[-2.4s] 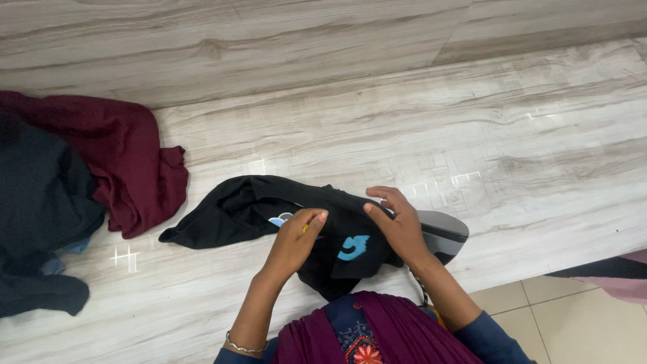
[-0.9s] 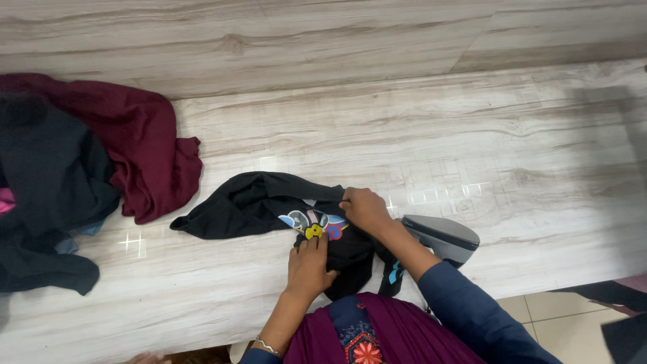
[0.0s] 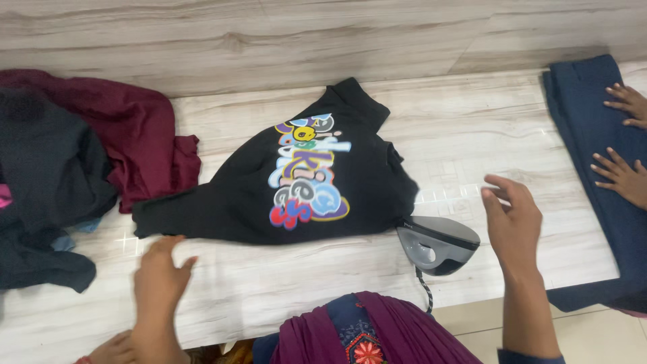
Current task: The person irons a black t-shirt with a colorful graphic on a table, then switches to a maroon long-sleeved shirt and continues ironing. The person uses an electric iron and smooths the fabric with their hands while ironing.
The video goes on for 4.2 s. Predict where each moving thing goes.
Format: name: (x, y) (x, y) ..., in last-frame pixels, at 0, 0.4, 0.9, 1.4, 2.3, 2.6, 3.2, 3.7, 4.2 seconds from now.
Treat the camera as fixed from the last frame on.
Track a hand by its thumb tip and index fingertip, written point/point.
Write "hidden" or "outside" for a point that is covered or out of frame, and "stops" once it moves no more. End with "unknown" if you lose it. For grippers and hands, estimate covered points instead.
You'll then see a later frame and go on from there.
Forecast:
black t-shirt with colorful graphic: (298, 182) (305, 184) (306, 183) (313, 177) (321, 220) (310, 226) (303, 68) (293, 173) (304, 195)
gray and black electric iron: (438, 244) (428, 240) (454, 238) (511, 221) stops
left hand: (196, 257)/(181, 236) (267, 240)/(255, 245) (289, 224)/(290, 227) (277, 199)/(290, 197) (260, 213)/(228, 198) (219, 234)/(215, 231) (64, 117)/(66, 108) (251, 256)/(239, 243) (317, 265)/(292, 229)
right hand: (485, 189)/(487, 176) (412, 256)/(419, 240) (472, 217)/(480, 215) (370, 250)/(393, 220) (372, 206)/(385, 185) (366, 189)/(371, 171) unknown

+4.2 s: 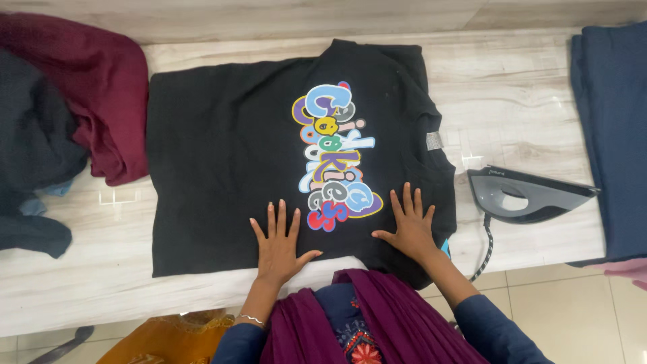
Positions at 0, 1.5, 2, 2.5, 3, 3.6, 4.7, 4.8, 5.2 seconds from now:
gray and black electric iron: (526, 195) (314, 240) (317, 216) (356, 197) (395, 204) (427, 204) (462, 185) (450, 188) (316, 222)
left hand: (319, 250)/(292, 209) (297, 278)/(277, 226) (290, 255)/(282, 221) (307, 235)/(300, 197) (315, 241)/(305, 192) (316, 241)/(305, 192) (318, 236)/(302, 191) (316, 239)/(295, 197) (310, 264)/(281, 215)
right hand: (373, 235)/(395, 192) (303, 243)/(312, 245) (304, 205)/(312, 212) (351, 194)/(355, 203) (395, 190)/(398, 201) (432, 196)/(435, 206) (465, 174)/(465, 188) (445, 180)/(448, 192) (307, 224)/(319, 224)

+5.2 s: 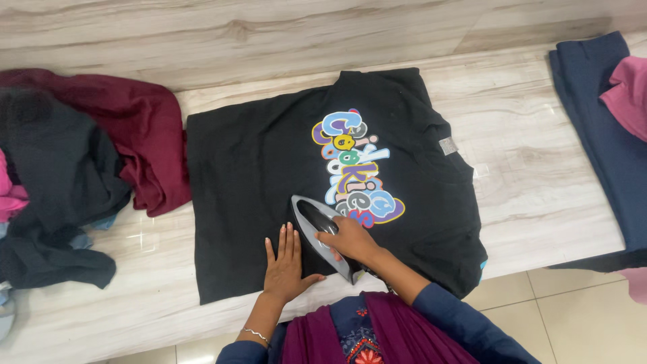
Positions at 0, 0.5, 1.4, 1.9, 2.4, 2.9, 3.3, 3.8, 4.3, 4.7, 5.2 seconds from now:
gray and black electric iron: (326, 235) (330, 225) (354, 213) (376, 205) (395, 197) (413, 194) (424, 218) (348, 238) (283, 258) (265, 273) (248, 284)
left hand: (324, 276)/(291, 232) (324, 280)/(293, 233) (324, 278)/(294, 233) (324, 278)/(293, 232) (325, 275)/(295, 230) (325, 273)/(295, 229) (324, 290)/(298, 250) (271, 296)/(225, 276) (268, 296)/(217, 276) (265, 299)/(209, 279) (258, 304)/(194, 292)
right hand: (318, 235)/(329, 235) (323, 224)/(333, 222) (349, 206)/(356, 211) (370, 195)/(376, 199) (392, 186)/(396, 192) (410, 180)/(414, 189) (422, 209)/(425, 218) (347, 248)/(353, 241) (279, 271)/(290, 264) (265, 287)/(273, 276) (245, 299)/(255, 286)

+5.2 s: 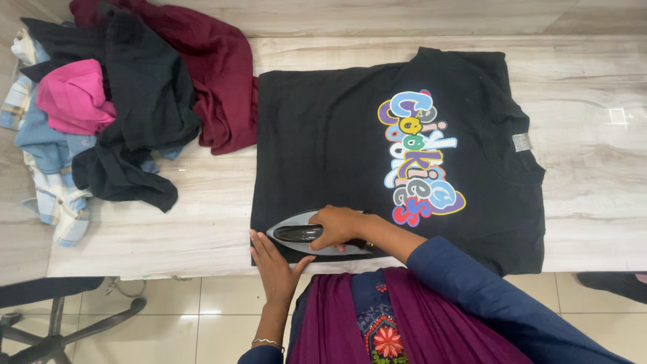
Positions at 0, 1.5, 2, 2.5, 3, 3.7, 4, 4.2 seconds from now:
black t-shirt with colorful graphic: (396, 164) (396, 164) (396, 164) (396, 167) (392, 170) (384, 185) stops
gray and black electric iron: (315, 235) (308, 178) (310, 175) (317, 162) (321, 140) (356, 134) (382, 142) (397, 142)
maroon shirt: (220, 73) (220, 73) (204, 57) (221, 74) stops
left hand: (315, 257)/(260, 233) (270, 157)/(255, 132) (241, 108)/(220, 103) (288, 84)/(275, 92) (274, 78)/(265, 76) (325, 119)/(299, 86) (329, 122)/(295, 87) (329, 123)/(290, 86)
right hand: (313, 248)/(321, 239) (293, 167)/(304, 171) (298, 162)/(308, 166) (303, 144)/(312, 149) (306, 121)/(314, 128) (354, 112)/(361, 121) (385, 120)/(391, 130) (403, 121)/(407, 130)

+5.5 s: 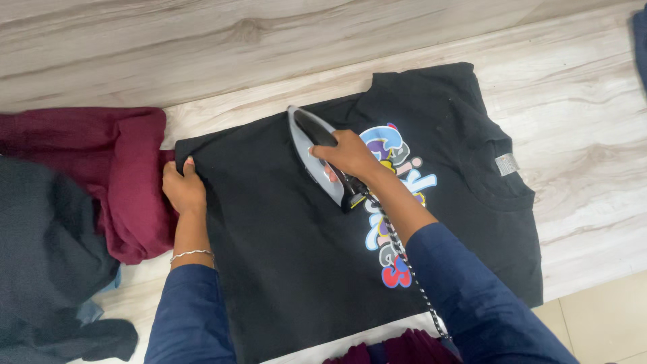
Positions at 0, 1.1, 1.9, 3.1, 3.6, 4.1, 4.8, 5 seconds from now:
black t-shirt with colorful graphic: (362, 222) (362, 231) (366, 238) (353, 262) (358, 256) (364, 278) (361, 292) (362, 295)
gray and black electric iron: (325, 158) (319, 191) (319, 191) (362, 206) (369, 181) (407, 217) (431, 203) (430, 202)
left hand: (190, 157)/(186, 165) (235, 282)/(216, 270) (353, 145)/(336, 152) (209, 212)/(198, 214) (375, 225)/(336, 178) (391, 286)/(347, 227) (389, 312)/(346, 249) (390, 316)/(347, 250)
right hand: (311, 158)/(323, 163) (493, 223)/(493, 211) (450, 111)/(464, 124) (382, 223)/(379, 198) (377, 178)/(382, 172) (415, 226)/(418, 224) (437, 214)/(440, 210) (435, 216)/(436, 209)

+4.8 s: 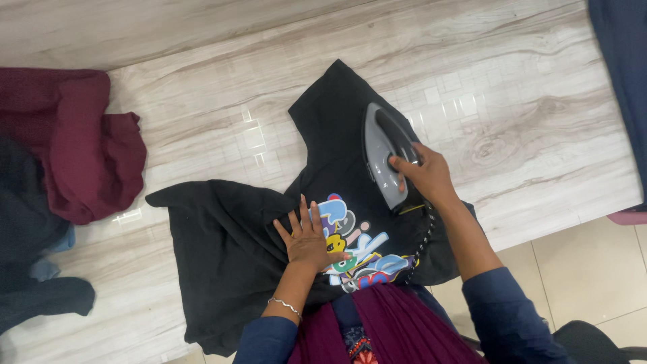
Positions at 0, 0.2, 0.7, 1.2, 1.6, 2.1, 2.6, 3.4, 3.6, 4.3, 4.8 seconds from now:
black t-shirt with colorful graphic: (323, 243) (325, 245) (325, 240) (319, 233) (324, 222) (329, 184) (325, 173) (318, 182) (318, 180) (317, 172) (317, 188)
gray and black electric iron: (392, 157) (391, 156) (341, 118) (369, 107) (385, 126) (391, 124) (396, 126) (406, 108) (408, 107) (410, 106) (371, 137)
left hand: (350, 260)/(310, 204) (350, 262)/(311, 205) (351, 259)/(310, 202) (358, 220)/(329, 196) (337, 147)/(339, 119) (348, 56)/(333, 50) (319, 115)/(313, 103) (163, 161)/(146, 168) (159, 160)/(138, 165) (132, 145)/(102, 138) (225, 216)/(186, 207)
right hand: (389, 162)/(394, 158) (387, 163)/(390, 158) (334, 117)/(342, 118) (364, 99)/(369, 101) (395, 125)/(394, 119) (390, 113)/(398, 120) (397, 114)/(402, 115) (402, 99)/(406, 100) (403, 99)/(406, 98) (405, 99)/(409, 101) (371, 129)/(373, 125)

